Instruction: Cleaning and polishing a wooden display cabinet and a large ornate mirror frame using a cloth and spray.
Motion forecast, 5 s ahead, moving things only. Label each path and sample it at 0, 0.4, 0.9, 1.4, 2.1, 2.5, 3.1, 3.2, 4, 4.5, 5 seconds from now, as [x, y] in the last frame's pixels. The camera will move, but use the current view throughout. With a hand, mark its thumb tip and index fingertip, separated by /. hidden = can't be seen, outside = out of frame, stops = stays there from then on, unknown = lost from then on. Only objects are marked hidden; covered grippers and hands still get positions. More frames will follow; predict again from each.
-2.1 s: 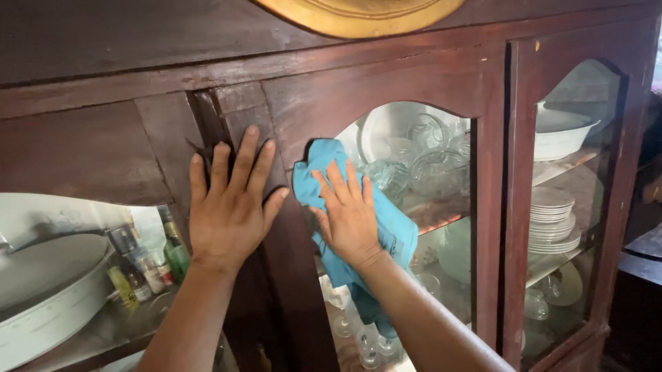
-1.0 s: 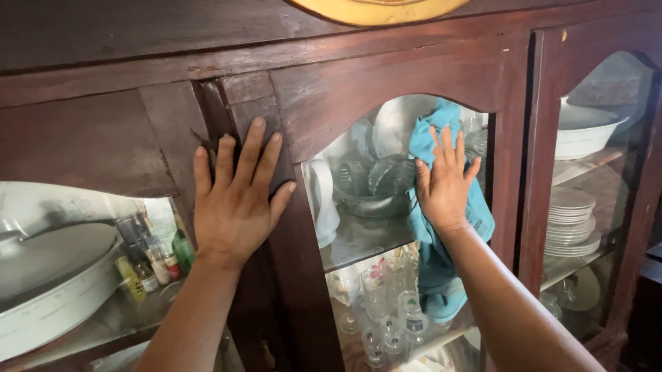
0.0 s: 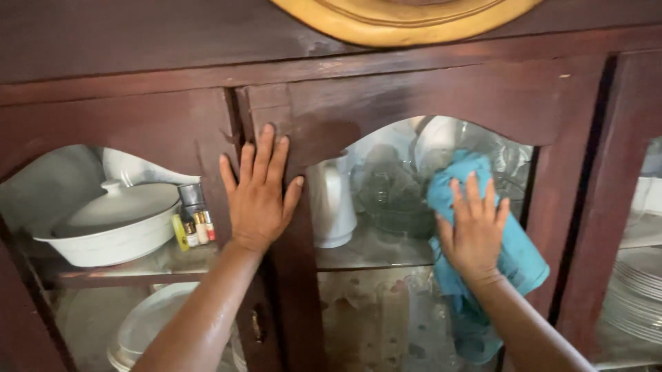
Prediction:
blue cleaning cloth: [484, 248] [481, 259] [538, 238] [563, 203] [522, 194] [502, 200] [457, 226] [446, 234] [405, 274] [400, 282] [402, 292]
left hand: [300, 180]/[281, 138] [311, 172]/[280, 140] [298, 174]/[272, 140] [300, 176]/[274, 142] [308, 169]/[281, 135] [312, 166]/[289, 133] [314, 164]/[290, 133] stops
right hand: [439, 217]/[455, 182] [436, 258]/[434, 221] [528, 229]/[527, 188] [528, 137]/[555, 91] [444, 169]/[466, 124] [424, 177]/[441, 140] [380, 214]/[389, 174] [370, 227]/[373, 187] [334, 264]/[327, 236] [337, 278]/[324, 251] [341, 284]/[327, 263]

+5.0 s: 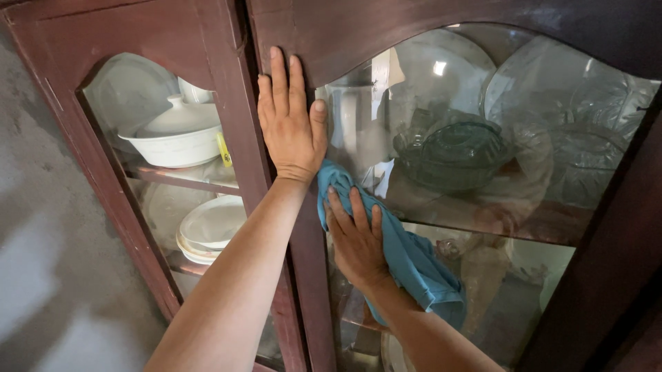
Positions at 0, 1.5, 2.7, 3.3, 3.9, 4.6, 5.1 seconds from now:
blue cleaning cloth: [400, 248] [397, 289] [444, 308] [515, 291] [513, 317] [507, 348] [509, 365]
left hand: [319, 97]/[292, 58] [317, 98]/[293, 58] [312, 101]/[292, 62] [308, 104]/[290, 65] [310, 99]/[291, 65] [321, 108]/[301, 75] [321, 107]/[302, 71]
right hand: [341, 227]/[329, 205] [346, 268]/[333, 247] [395, 291]/[379, 266] [498, 257]/[496, 227] [500, 288]/[514, 259] [500, 316]/[502, 299] [494, 331]/[497, 313]

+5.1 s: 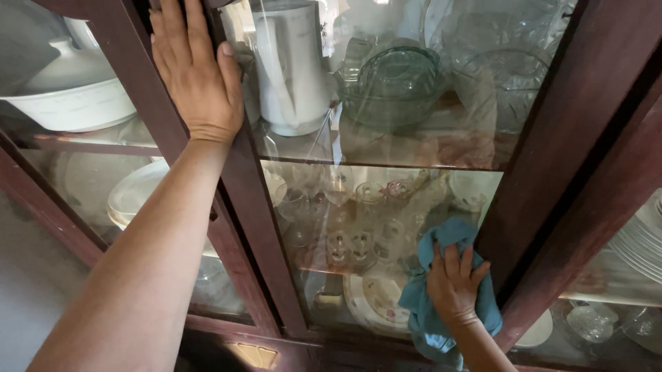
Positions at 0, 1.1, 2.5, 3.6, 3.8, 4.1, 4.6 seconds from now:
blue cleaning cloth: [450, 289] [448, 314] [364, 332] outside outside hidden hidden
left hand: [222, 44]/outside [258, 115]/[217, 75] outside/[270, 346] outside outside unknown
right hand: [437, 262]/[439, 246] [432, 297]/[432, 287] [391, 315]/[384, 304] outside outside outside outside

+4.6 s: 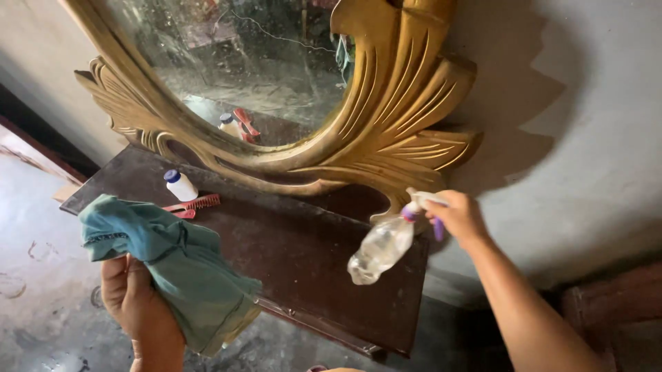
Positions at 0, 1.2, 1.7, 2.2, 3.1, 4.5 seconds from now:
blue cleaning cloth: [176, 263] hidden hidden [236, 205] [234, 1] outside

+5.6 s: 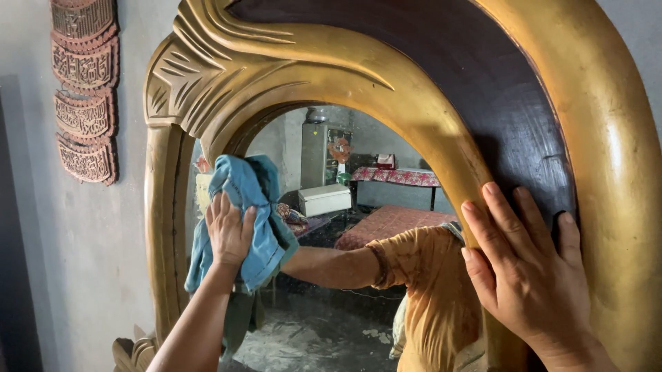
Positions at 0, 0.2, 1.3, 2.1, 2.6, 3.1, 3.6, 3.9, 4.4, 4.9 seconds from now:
blue cleaning cloth: [238, 225] [232, 234] [210, 216] [254, 237] [339, 260] [395, 285] [342, 274] [303, 275] [237, 287] [245, 315]
left hand: [253, 210]/[239, 208] [237, 205]/[217, 202] [217, 175]/[201, 171] [289, 179]/[262, 183] [414, 213]/[368, 190] [467, 276]/[448, 243] [391, 262]/[373, 235] [341, 255]/[323, 232] [242, 272]/[235, 268] [276, 283]/[249, 276]
right hand: [468, 249]/[472, 202] [467, 250]/[471, 204] [459, 244]/[462, 196] [488, 248]/[486, 197] [511, 244]/[509, 193] [522, 249]/[520, 202] [500, 247]/[502, 202] [485, 245]/[486, 200] [473, 238]/[473, 196] [467, 233]/[465, 196]

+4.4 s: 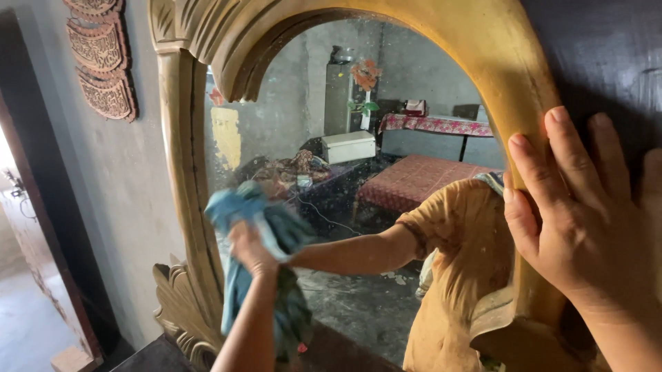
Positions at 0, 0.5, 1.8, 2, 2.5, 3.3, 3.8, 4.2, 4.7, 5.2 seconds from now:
blue cleaning cloth: [246, 243] [254, 270] [346, 307] [321, 298] [275, 292] [330, 330] [392, 344] [431, 338] [362, 313] [306, 300]
left hand: [250, 228]/[244, 224] [285, 240]/[257, 232] [380, 284]/[359, 269] [342, 277]/[328, 274] [317, 280]/[311, 268] [329, 302]/[317, 293] [348, 310]/[333, 302] [369, 309]/[352, 302] [355, 291]/[338, 284] [351, 275]/[337, 267]

